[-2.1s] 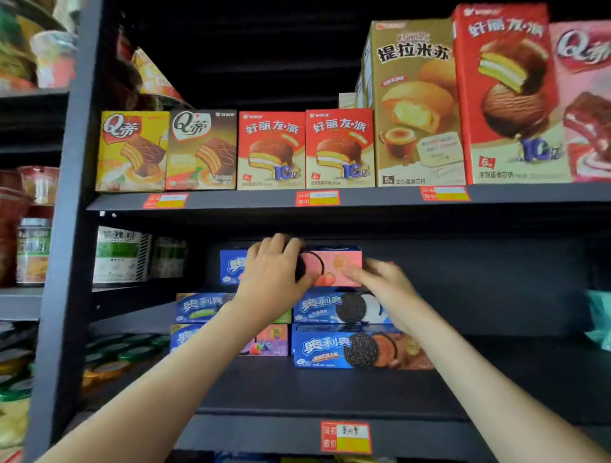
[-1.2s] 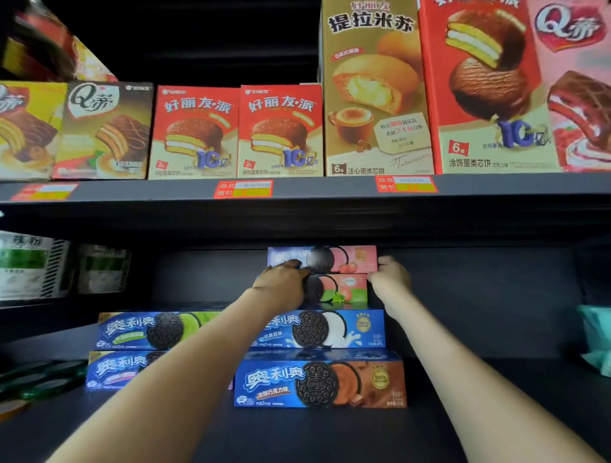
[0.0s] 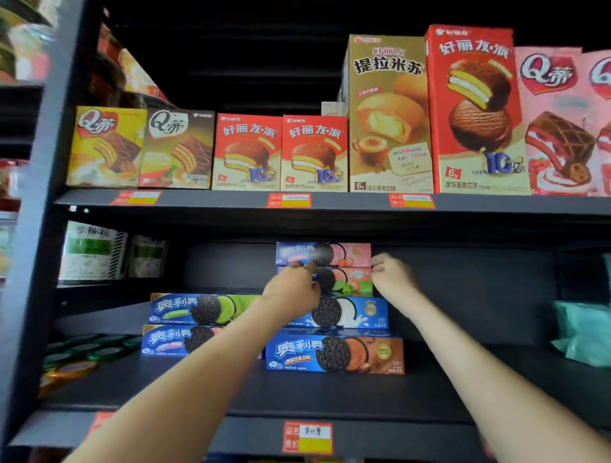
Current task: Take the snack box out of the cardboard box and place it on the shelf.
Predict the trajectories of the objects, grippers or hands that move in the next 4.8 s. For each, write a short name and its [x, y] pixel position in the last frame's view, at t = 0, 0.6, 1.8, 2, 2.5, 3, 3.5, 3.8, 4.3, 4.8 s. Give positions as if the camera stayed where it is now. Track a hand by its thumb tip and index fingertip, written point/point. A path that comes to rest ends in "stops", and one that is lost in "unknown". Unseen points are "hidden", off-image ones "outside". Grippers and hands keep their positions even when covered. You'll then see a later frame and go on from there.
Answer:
left hand: [312, 282]/[312, 267] outside unknown
right hand: [375, 275]/[370, 264] outside unknown

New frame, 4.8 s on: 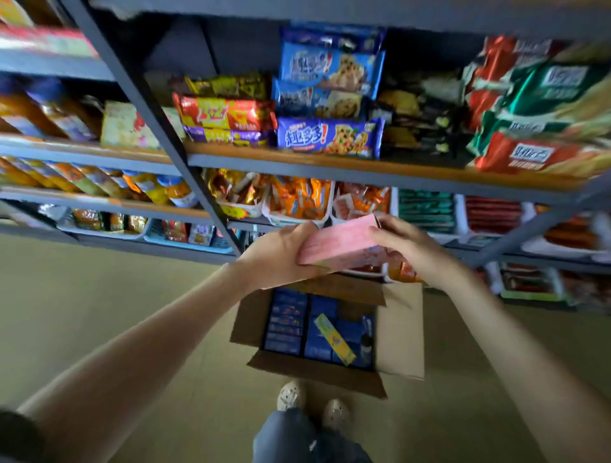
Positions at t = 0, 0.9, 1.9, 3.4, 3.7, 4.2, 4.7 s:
pale pink Oreo box: [329, 250] outside hidden hidden hidden hidden hidden
left hand: [325, 271]/[316, 233] outside unknown

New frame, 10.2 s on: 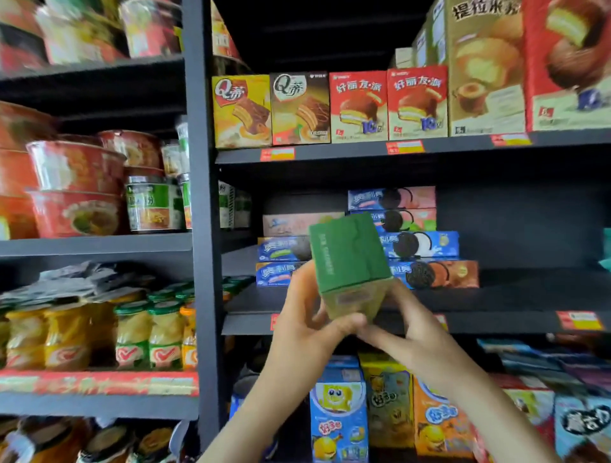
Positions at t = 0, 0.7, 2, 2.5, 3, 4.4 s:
green and yellow Oreo box: [349, 267] [365, 260] [310, 193] [303, 201] [303, 201] hidden
left hand: [364, 318]/[339, 269] [348, 264]/[353, 268] [294, 209]/[300, 196] [297, 218]/[301, 205] [296, 214]/[300, 210] outside
right hand: [348, 325]/[355, 270] [398, 280]/[427, 226] [339, 192]/[340, 190] [343, 202]/[349, 186] [326, 217]/[324, 207] outside

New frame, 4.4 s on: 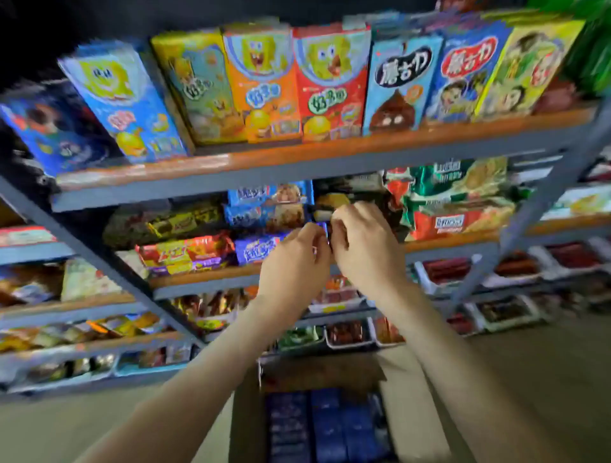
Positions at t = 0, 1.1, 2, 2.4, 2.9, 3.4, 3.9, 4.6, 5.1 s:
long blue Oreo box: [377, 420] [377, 420] [377, 420] [377, 420] [377, 416] [379, 414] [382, 440] [373, 431] [343, 373]
open cardboard box: [329, 420] [329, 420] [329, 420] [329, 420] [329, 420] [329, 420] [328, 439] [329, 432] [329, 432]
left hand: [324, 234]/[325, 234] [311, 412]/[309, 394] [323, 386]/[308, 367] [359, 411]/[356, 393] [368, 406]/[367, 399] [373, 409]/[370, 396] [376, 425]/[382, 425] [373, 438]/[377, 427] [346, 364]/[337, 360]
right hand: [339, 223]/[339, 229] [332, 405]/[339, 388] [341, 395]/[348, 382] [372, 421]/[382, 416] [378, 432]/[376, 421] [375, 419]/[383, 409] [377, 434]/[383, 421] [373, 435]/[377, 421] [343, 395]/[354, 361]

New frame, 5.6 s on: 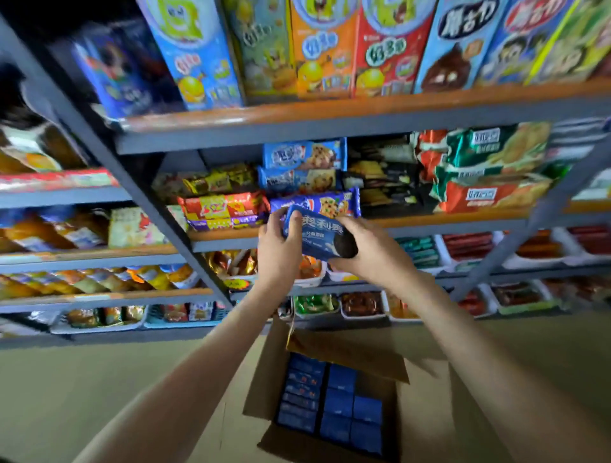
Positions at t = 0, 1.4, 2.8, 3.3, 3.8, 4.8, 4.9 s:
long blue Oreo box: [321, 235] outside hidden hidden hidden hidden hidden
left hand: [295, 212]/[290, 208] outside outside [363, 215]/[361, 206] [337, 355]/[336, 354] [327, 353]/[323, 327] [328, 351]/[325, 325]
right hand: [325, 258]/[330, 214] outside outside [366, 232]/[362, 214] [342, 360]/[339, 354] [346, 345]/[352, 328] [342, 349]/[347, 333]

